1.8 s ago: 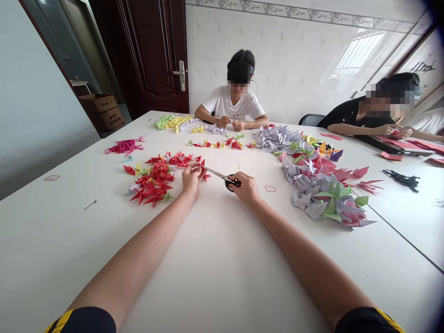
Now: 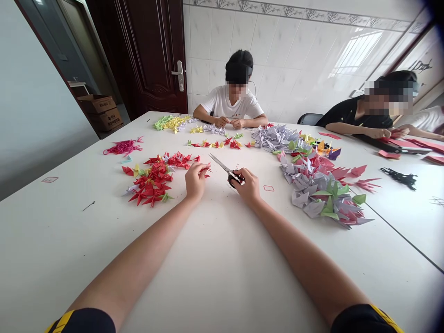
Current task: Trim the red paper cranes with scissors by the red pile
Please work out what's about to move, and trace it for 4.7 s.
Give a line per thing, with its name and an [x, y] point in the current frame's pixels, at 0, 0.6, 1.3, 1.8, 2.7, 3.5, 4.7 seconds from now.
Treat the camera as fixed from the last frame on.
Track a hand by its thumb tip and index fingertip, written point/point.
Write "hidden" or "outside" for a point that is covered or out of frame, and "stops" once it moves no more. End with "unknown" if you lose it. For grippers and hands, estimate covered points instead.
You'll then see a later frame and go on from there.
black-handled scissors: [229, 172] [229, 172] [226, 178] [224, 183] [224, 181] [226, 179] [236, 167]
red paper crane: [204, 169] [200, 167] [194, 166] [196, 167] [194, 167] [198, 164] [196, 160]
left hand: [205, 170]/[207, 166] [203, 169]/[204, 162] [199, 170]/[196, 163] [200, 170]/[200, 164] [196, 170]/[195, 163] [190, 161]/[194, 163] [205, 178]/[209, 175]
right hand: [233, 180]/[234, 177] [232, 179]/[235, 176] [228, 185]/[231, 182] [226, 188]/[230, 187] [227, 185]/[229, 184] [231, 183]/[232, 183] [236, 175]/[239, 172]

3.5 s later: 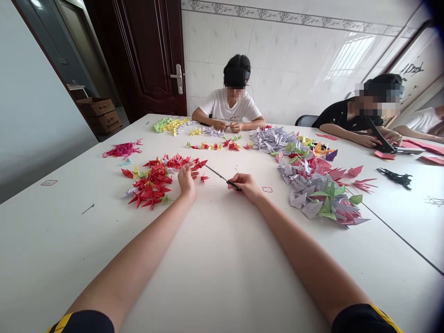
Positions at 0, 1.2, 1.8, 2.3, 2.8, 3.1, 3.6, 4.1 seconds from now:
black-handled scissors: [225, 180] [235, 168] [230, 173] [228, 179] [227, 180] [226, 182] [228, 178] [228, 178]
red paper crane: [203, 179] [204, 176] [200, 172] stops
left hand: [189, 163]/[193, 165] [205, 180]/[208, 177] [203, 175]/[205, 170] [203, 174]/[203, 170] [200, 171]/[203, 167] stops
right hand: [230, 185]/[231, 184] [235, 176]/[238, 173] [233, 181]/[234, 178] [232, 185]/[231, 181] [231, 185]/[230, 182] [231, 187]/[228, 183] [232, 184]/[230, 181] [232, 183]/[231, 180]

